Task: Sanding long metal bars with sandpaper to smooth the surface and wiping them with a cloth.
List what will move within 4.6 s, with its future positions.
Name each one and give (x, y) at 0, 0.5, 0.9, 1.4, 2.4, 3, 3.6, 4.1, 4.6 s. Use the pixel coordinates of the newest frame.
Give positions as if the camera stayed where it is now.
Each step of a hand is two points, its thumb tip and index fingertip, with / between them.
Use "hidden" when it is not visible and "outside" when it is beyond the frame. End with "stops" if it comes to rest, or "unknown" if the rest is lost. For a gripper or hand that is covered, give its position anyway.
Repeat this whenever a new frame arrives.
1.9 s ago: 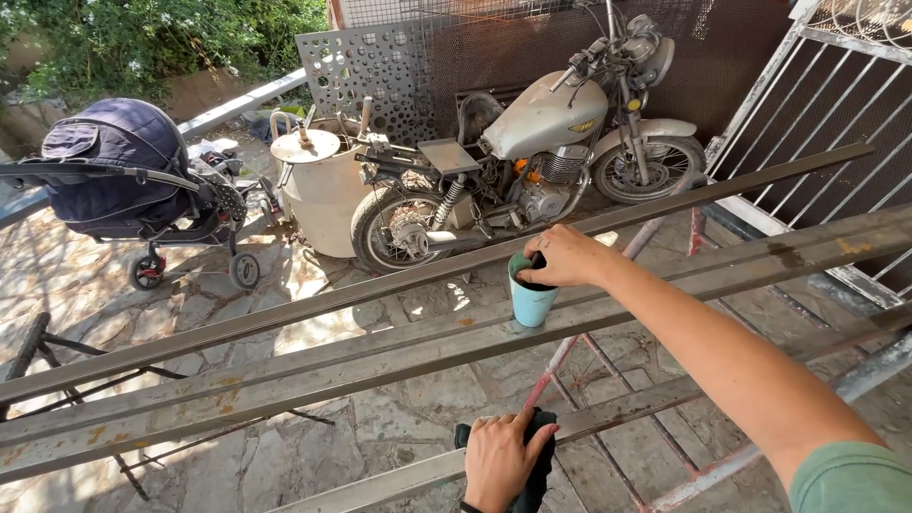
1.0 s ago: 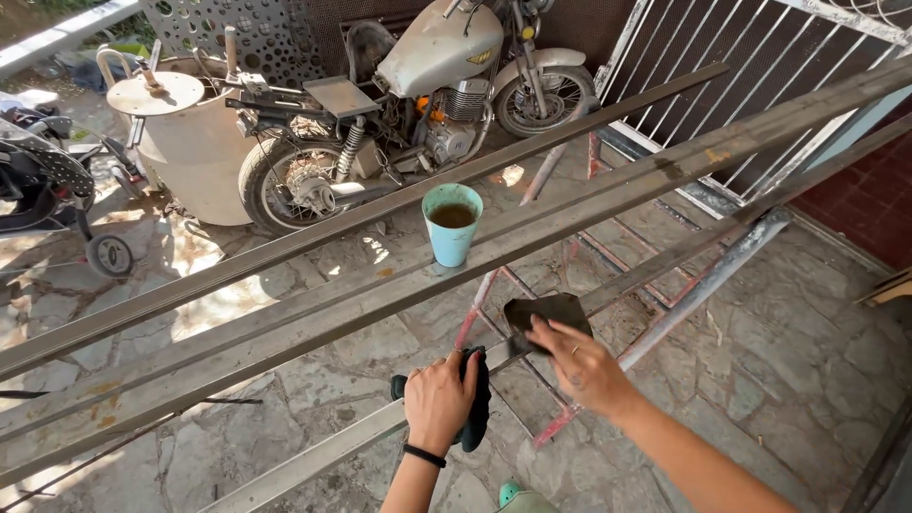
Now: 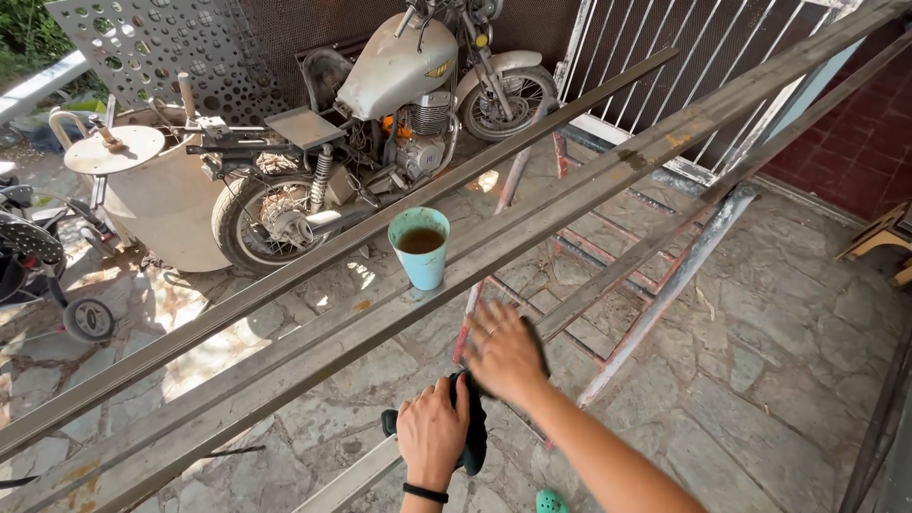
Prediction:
dark sandpaper sheet: (516, 352) (534, 350) (537, 346) (578, 322) (609, 297) (591, 297) (569, 308) (561, 313) (566, 317)
right hand: (455, 345)/(465, 314) (487, 348)/(489, 309) (494, 343)/(487, 314) (539, 323)/(529, 291) (571, 295)/(562, 269) (557, 296)/(555, 272) (532, 303)/(537, 278) (527, 317)/(535, 281) (528, 320)/(536, 283)

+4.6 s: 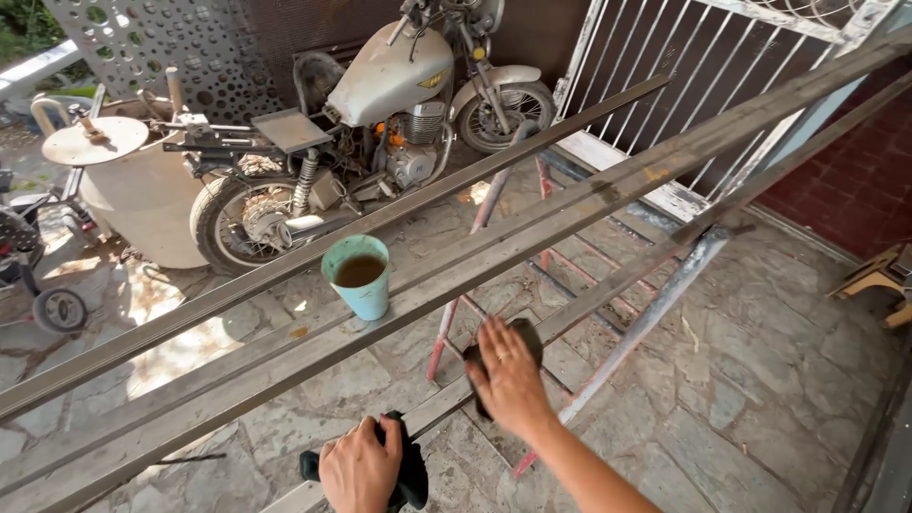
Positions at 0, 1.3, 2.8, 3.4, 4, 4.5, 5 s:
dark sandpaper sheet: (506, 363) (547, 336) (639, 287) (662, 255) (620, 282) (610, 293) (592, 306)
dark green cloth: (388, 463) (476, 410) (485, 413) (484, 408) (475, 401) stops
left hand: (379, 420)/(376, 452) (475, 360)/(473, 381) (471, 361)/(476, 392) (472, 362)/(473, 387) stops
right hand: (464, 365)/(480, 323) (513, 348)/(513, 309) (600, 330)/(612, 267) (635, 290)/(637, 240) (573, 320)/(591, 256) (561, 309)/(566, 266) (540, 324)/(550, 276)

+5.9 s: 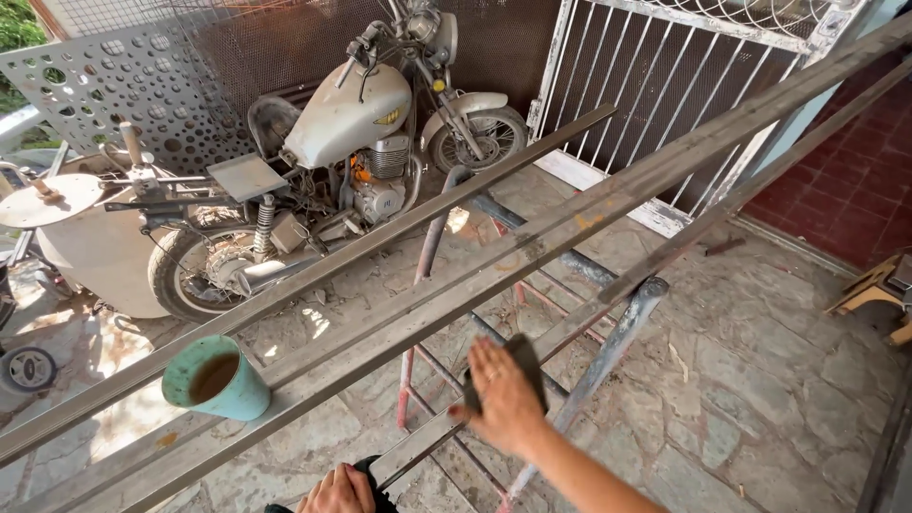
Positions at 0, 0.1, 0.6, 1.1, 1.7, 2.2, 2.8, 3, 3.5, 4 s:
dark sandpaper sheet: (507, 375) (501, 387) (543, 356) (577, 337) (585, 319) (541, 364) (455, 417) (508, 376) (556, 349) (590, 322)
dark green cloth: (359, 489) (362, 489) (361, 488) (363, 489) (363, 509) outside outside (358, 511) (366, 485) (369, 466)
left hand: (345, 467)/(355, 494) (346, 468)/(354, 496) (343, 470)/(355, 497) (344, 473)/(354, 496) (346, 472)/(350, 498) (349, 474)/(353, 500) (348, 469)/(352, 497) (345, 469)/(352, 496) (345, 466)/(356, 496) (341, 450)/(350, 472)
right hand: (443, 413)/(467, 344) (456, 438)/(476, 366) (509, 408)/(516, 338) (547, 392)/(560, 323) (550, 368)/(562, 305) (523, 402)/(515, 342) (414, 460)/(424, 383) (472, 405)/(488, 347) (517, 362)/(549, 314) (548, 330)/(581, 295)

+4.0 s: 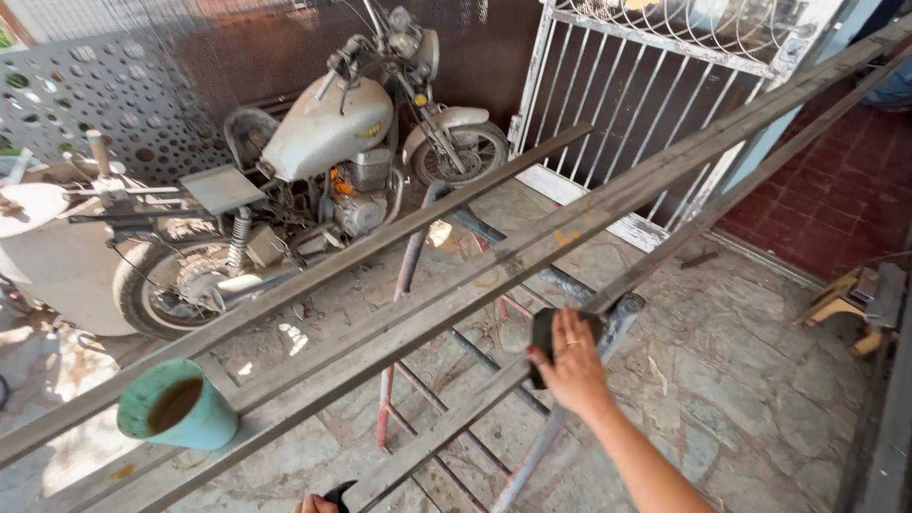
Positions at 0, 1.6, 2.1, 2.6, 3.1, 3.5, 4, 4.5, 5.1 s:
dark sandpaper sheet: (564, 343) (555, 330) (538, 349) (484, 386) (515, 372) (470, 421) (485, 410) (518, 373) (569, 324)
dark green cloth: (339, 497) (355, 476) (362, 508) outside outside outside outside (361, 505) (356, 486)
left hand: (310, 481)/(319, 504) (330, 469)/(340, 491) (345, 470)/(352, 497) (346, 472)/(354, 498) (350, 473)/(354, 498) (354, 474)/(355, 498) (351, 476)/(356, 504) (344, 473)/(354, 503) (342, 474)/(353, 497)
right hand: (523, 352)/(555, 316) (528, 333)/(527, 328) (502, 356)/(507, 330) (435, 396)/(446, 358) (477, 387)/(490, 339) (438, 461)/(448, 402) (445, 442)/(466, 380) (479, 398)/(499, 345) (532, 348)/(552, 298)

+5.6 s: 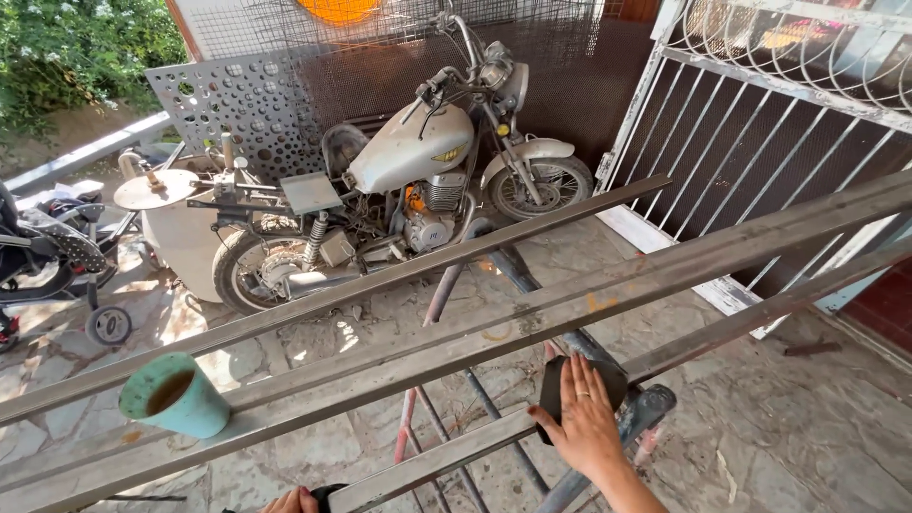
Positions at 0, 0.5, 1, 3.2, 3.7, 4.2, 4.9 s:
dark sandpaper sheet: (581, 395) (586, 390) (562, 404) (572, 374) (625, 353) (696, 331) (720, 323)
dark green cloth: (322, 497) outside outside hidden hidden (449, 449) (462, 443)
right hand: (528, 410)/(565, 359) (529, 409)/(566, 354) (504, 420)/(542, 362) (498, 372)/(550, 346) (561, 352)/(604, 328) (634, 320)/(668, 304) (666, 320)/(685, 297)

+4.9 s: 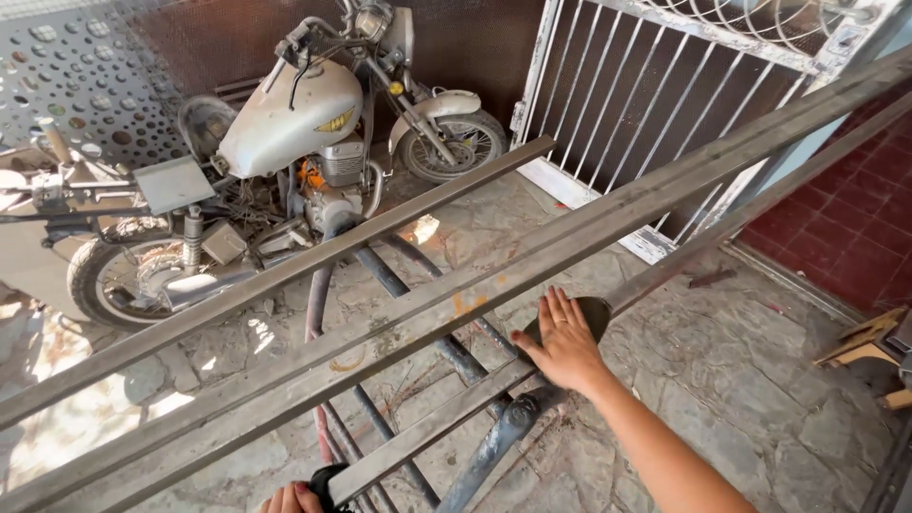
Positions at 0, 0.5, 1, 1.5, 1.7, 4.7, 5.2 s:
dark sandpaper sheet: (570, 325) (537, 358) (544, 355) (573, 332) (553, 354) (593, 314) (604, 318)
dark green cloth: (326, 487) outside outside outside outside (322, 505) hidden
left hand: (292, 479)/(308, 497) (294, 486)/(305, 497) (293, 497)/outside (290, 499)/(303, 512) (295, 495)/(304, 506) (308, 489)/outside unknown
right hand: (512, 333)/(541, 294) (506, 394)/(487, 337) (508, 366)/(506, 325) (523, 324)/(535, 315) (502, 355)/(509, 327) (548, 292)/(567, 295) (556, 299)/(569, 291)

